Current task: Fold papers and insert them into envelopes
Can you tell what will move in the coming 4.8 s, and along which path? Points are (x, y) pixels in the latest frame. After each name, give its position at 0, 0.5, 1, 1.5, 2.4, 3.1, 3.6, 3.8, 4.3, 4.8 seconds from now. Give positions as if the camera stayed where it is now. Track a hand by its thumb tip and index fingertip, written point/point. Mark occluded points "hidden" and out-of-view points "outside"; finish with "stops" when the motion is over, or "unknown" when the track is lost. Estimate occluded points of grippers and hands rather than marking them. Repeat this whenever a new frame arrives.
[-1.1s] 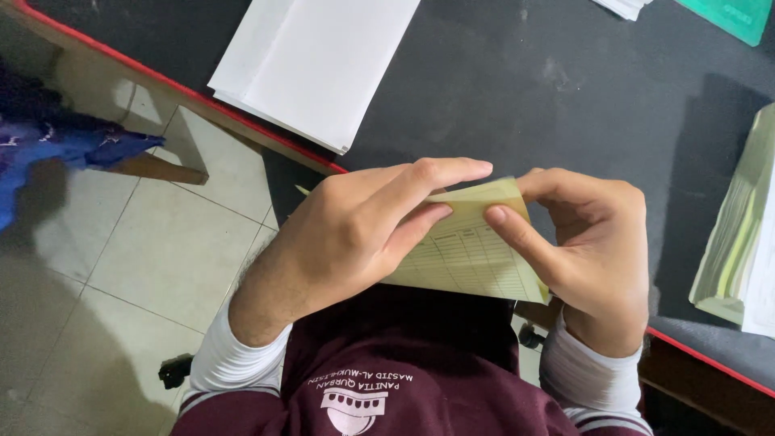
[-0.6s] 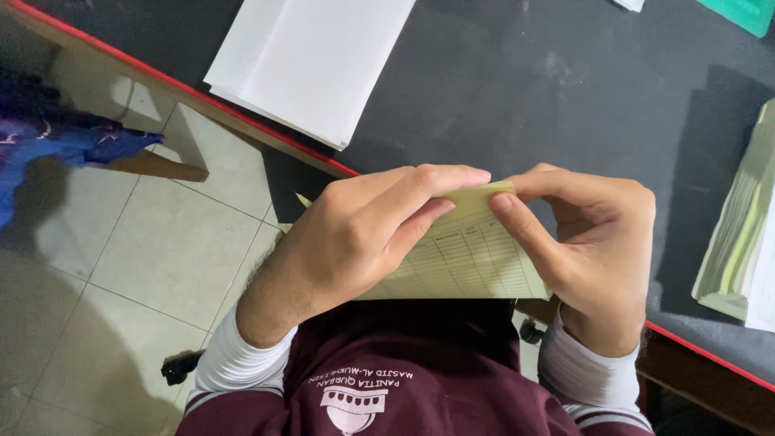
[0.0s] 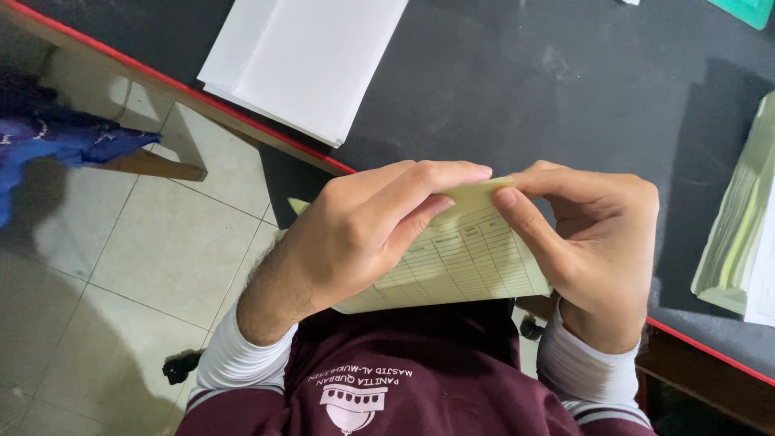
yellow printed logsheet: (430, 251) (430, 251) (477, 235) (549, 243) (518, 254) (543, 146) (548, 124) (547, 121) (551, 106) (553, 102)
left hand: (453, 202)/(481, 175) (455, 205)/(485, 177) (461, 210)/(481, 165) (444, 199)/(452, 162) (445, 179)/(471, 153) (398, 45)/(468, 63) outside/(447, 54) (472, 6)/(459, 47) (456, 80)/(498, 34) (442, 76)/(493, 36)
right hand: (495, 187)/(490, 200) (497, 183)/(490, 191) (575, 165)/(572, 163) (713, 199)/(703, 212) (647, 221)/(651, 226) (687, 102)/(646, 100) (654, 81)/(632, 79) (637, 90)/(620, 89) (650, 112)/(619, 76) (629, 127)/(621, 72)

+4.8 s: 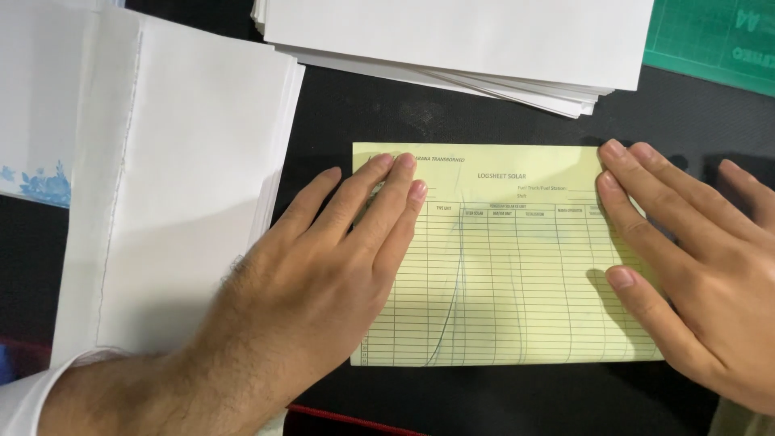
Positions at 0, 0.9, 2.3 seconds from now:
left hand: (355, 243)/(408, 185) (385, 202)/(401, 178) (391, 233)/(403, 185)
right hand: (612, 268)/(596, 182) (609, 284)/(597, 181) (625, 292)/(610, 190)

